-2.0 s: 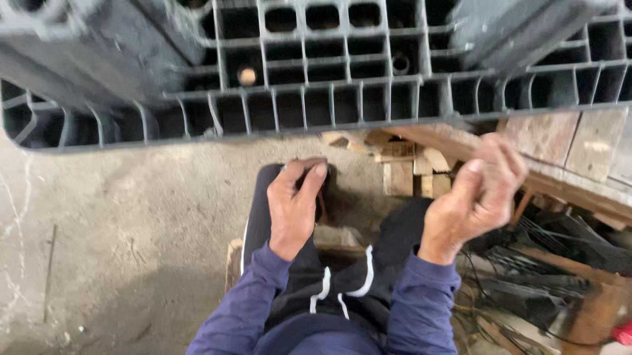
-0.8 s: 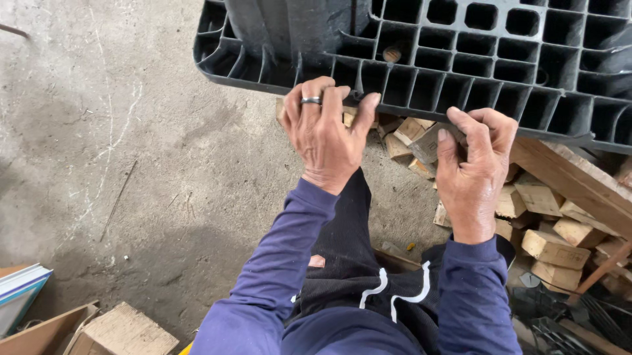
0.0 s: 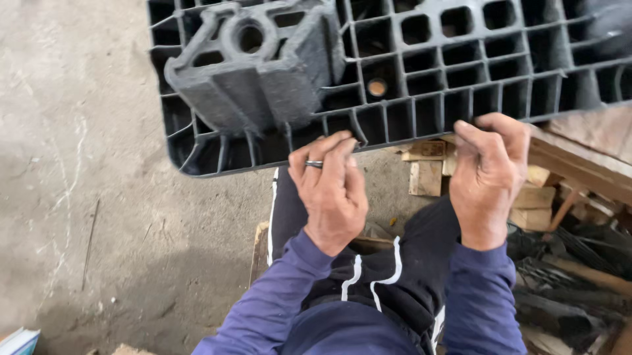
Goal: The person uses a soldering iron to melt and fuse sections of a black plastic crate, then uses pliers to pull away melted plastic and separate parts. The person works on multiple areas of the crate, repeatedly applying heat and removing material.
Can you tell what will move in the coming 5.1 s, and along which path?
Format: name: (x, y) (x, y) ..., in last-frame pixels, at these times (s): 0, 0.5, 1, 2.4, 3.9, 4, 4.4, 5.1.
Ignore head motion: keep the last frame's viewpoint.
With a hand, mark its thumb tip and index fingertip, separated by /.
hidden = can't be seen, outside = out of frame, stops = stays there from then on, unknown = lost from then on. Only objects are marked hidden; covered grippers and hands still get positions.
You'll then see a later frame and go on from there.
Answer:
yellow-handled needle-nose pliers: hidden hidden hidden outside (608, 336) (604, 335) (621, 315) (514, 298)
left hand: (350, 158)/(352, 142) (408, 197)/(407, 165) outside outside outside/(599, 339) outside/(594, 342) (630, 348)/(607, 319) (512, 309)/(520, 306)
right hand: (458, 132)/(456, 131) (465, 161)/(474, 136) outside outside outside outside outside outside/(557, 331)

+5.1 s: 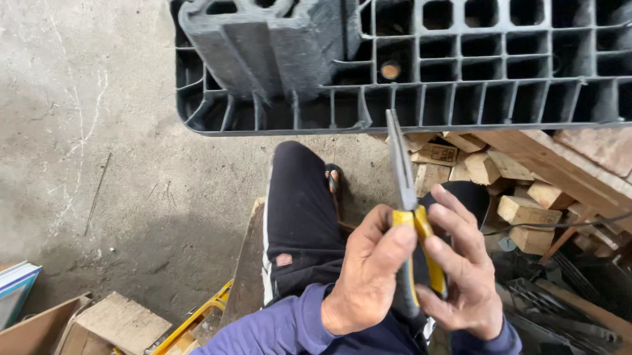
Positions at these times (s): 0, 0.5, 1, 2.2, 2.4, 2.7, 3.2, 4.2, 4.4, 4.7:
yellow-handled needle-nose pliers: (411, 217) (484, 123) (462, 52) (387, 101) (397, 51) (381, 37) (384, 25) (364, 97) (342, 94) (334, 72)
left hand: (406, 226)/(418, 229) (402, 165)/(398, 101) (429, 86)/(432, 46) (356, 118)/(336, 90) (371, 130)/(342, 104) (385, 121)/(356, 101) (373, 119)/(343, 91) (369, 130)/(351, 106) (374, 126)/(354, 97) (375, 119)/(351, 91)
right hand: (411, 277)/(431, 239) (592, 174)/(564, 105) (589, 33)/outside (353, 145)/(329, 131) (347, 90)/(342, 78) (324, 44)/(337, 34) (318, 34)/(309, 19) (310, 116)/(320, 115) (280, 109)/(295, 110) (284, 87)/(288, 89)

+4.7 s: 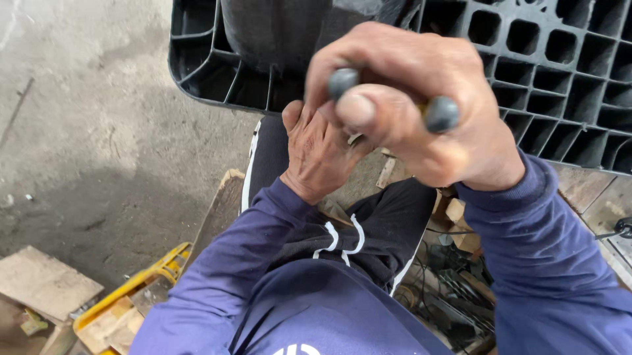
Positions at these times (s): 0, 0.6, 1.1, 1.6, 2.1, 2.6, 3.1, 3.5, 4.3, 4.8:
yellow-handled needle-nose pliers: (410, 103) (505, 105) (586, 194) (613, 261) (631, 252) outside hidden hidden hidden hidden
green-handled soldering iron: hidden hidden outside outside outside outside (406, 260) (379, 258) (390, 259) (390, 265)
left hand: (380, 135)/(364, 101) (369, 145)/(375, 108) (527, 238)/(519, 191) (631, 279)/(611, 243) (614, 267)/outside (623, 265)/outside (374, 164)/(380, 140) (374, 145)/(377, 122) (373, 139)/(377, 114) (374, 137)/(379, 114)
right hand: (362, 114)/(332, 101) (488, 137)/(428, 127) (628, 334)/(627, 298) outside outside/(626, 256) outside (411, 290)/(408, 264) (396, 289)/(386, 259) (411, 282)/(397, 258) (412, 288)/(397, 267)

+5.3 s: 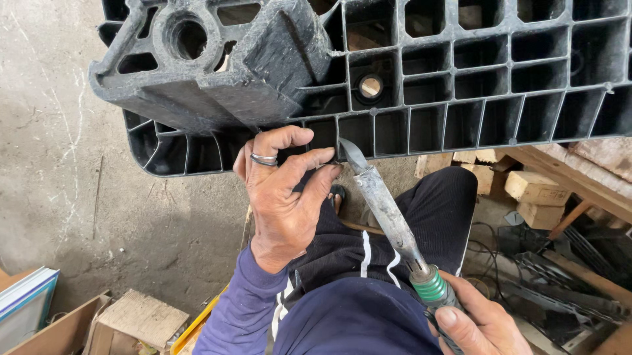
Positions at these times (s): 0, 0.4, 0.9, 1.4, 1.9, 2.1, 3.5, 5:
green-handled soldering iron: (424, 273) (430, 272) (425, 271) (431, 279) (437, 278) (436, 278) (440, 281) (433, 282)
right hand: (444, 307)/(434, 280) (449, 301)/(440, 280) (443, 299)/(435, 275) (455, 307)/(442, 285) (458, 304)/(450, 286) (454, 302)/(446, 285) (462, 304)/(448, 291) (454, 307)/(438, 284)

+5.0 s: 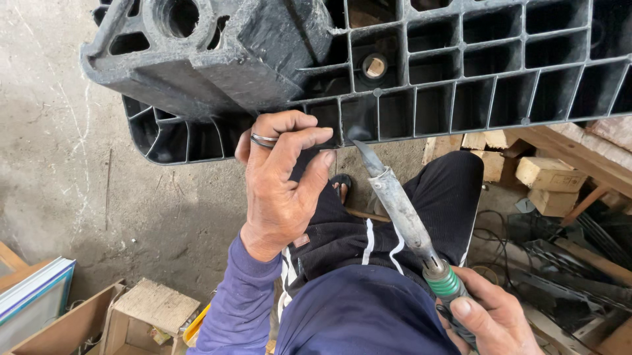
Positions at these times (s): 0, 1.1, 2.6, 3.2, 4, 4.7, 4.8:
green-handled soldering iron: (437, 271) (440, 249) (272, 238) (285, 249) (277, 240) (271, 246) (267, 244)
left hand: (330, 157)/(325, 135) (333, 157)/(330, 132) (269, 286)/(276, 238) (262, 303)/(276, 253) (250, 289)/(273, 237) (238, 295)/(269, 254) (231, 292)/(266, 255)
right hand: (459, 296)/(443, 274) (452, 288)/(449, 248) (411, 207)/(399, 191) (564, 9)/(537, 14) (523, 12)/(510, 18) (520, 19)/(506, 25) (521, 21)/(507, 24)

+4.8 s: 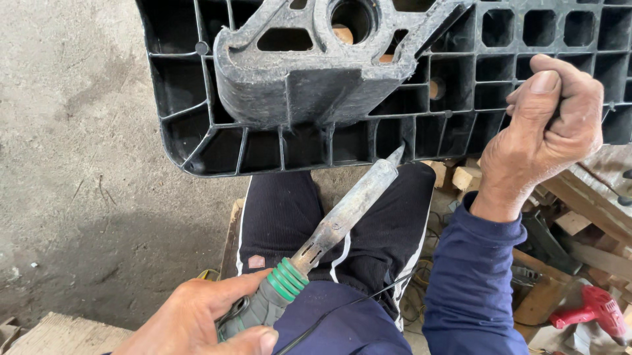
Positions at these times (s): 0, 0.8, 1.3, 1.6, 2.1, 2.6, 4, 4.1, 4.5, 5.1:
green-handled soldering iron: (296, 269) (309, 277) (318, 278) (317, 274) (320, 275) (319, 273) (298, 273) (297, 274) (302, 270) (315, 280)
left hand: (271, 331)/(290, 281) (286, 347)/(299, 292) (295, 354)/(299, 285) (297, 351)/(301, 277) (299, 347)/(301, 276) (298, 344)/(300, 277) (265, 338)/(272, 303) (266, 339)/(274, 304) (283, 346)/(279, 284) outside/(289, 294)

